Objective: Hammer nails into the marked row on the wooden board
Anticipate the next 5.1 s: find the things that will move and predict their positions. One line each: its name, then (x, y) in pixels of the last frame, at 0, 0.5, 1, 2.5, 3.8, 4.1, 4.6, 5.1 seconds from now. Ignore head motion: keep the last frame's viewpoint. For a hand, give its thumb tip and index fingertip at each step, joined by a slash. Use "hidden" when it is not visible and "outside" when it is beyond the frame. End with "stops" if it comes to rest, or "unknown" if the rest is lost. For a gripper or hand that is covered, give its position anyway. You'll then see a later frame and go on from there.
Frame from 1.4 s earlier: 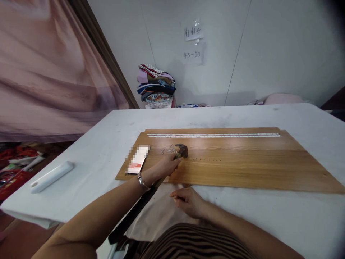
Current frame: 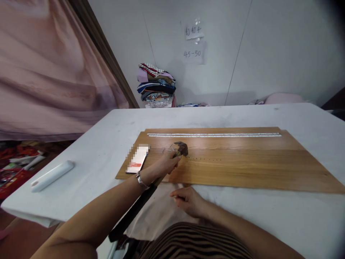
claw hammer with yellow and black handle: (157, 182) (157, 183) (158, 184) (157, 182) (157, 184) (157, 184) (177, 170) (208, 182)
left hand: (181, 158)/(179, 162) (181, 159)/(179, 163) (182, 159)/(179, 164) (181, 158)/(178, 162) (182, 158)/(178, 164) (183, 157)/(178, 163) (185, 126)/(188, 136) (190, 146)/(194, 146)
right hand: (177, 200)/(168, 200) (177, 200)/(168, 199) (177, 201)/(168, 200) (176, 201)/(168, 199) (177, 200)/(168, 200) (176, 202)/(168, 200) (190, 161)/(186, 151) (192, 166)/(190, 150)

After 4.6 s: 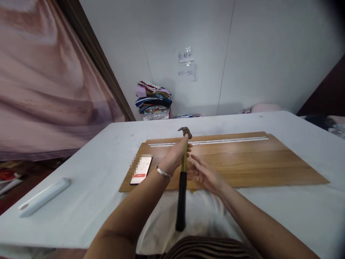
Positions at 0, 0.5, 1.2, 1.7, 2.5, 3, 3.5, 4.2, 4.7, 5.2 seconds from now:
claw hammer with yellow and black handle: (183, 174) (214, 181) (215, 197) (212, 199) (211, 198) stops
left hand: (188, 133)/(191, 143) (194, 150)/(197, 150) (180, 161)/(179, 170) (177, 159)/(178, 168) (178, 164)/(178, 166) stops
right hand: (195, 164)/(190, 156) (197, 169)/(193, 155) (197, 176)/(202, 176) (194, 179)/(200, 178) stops

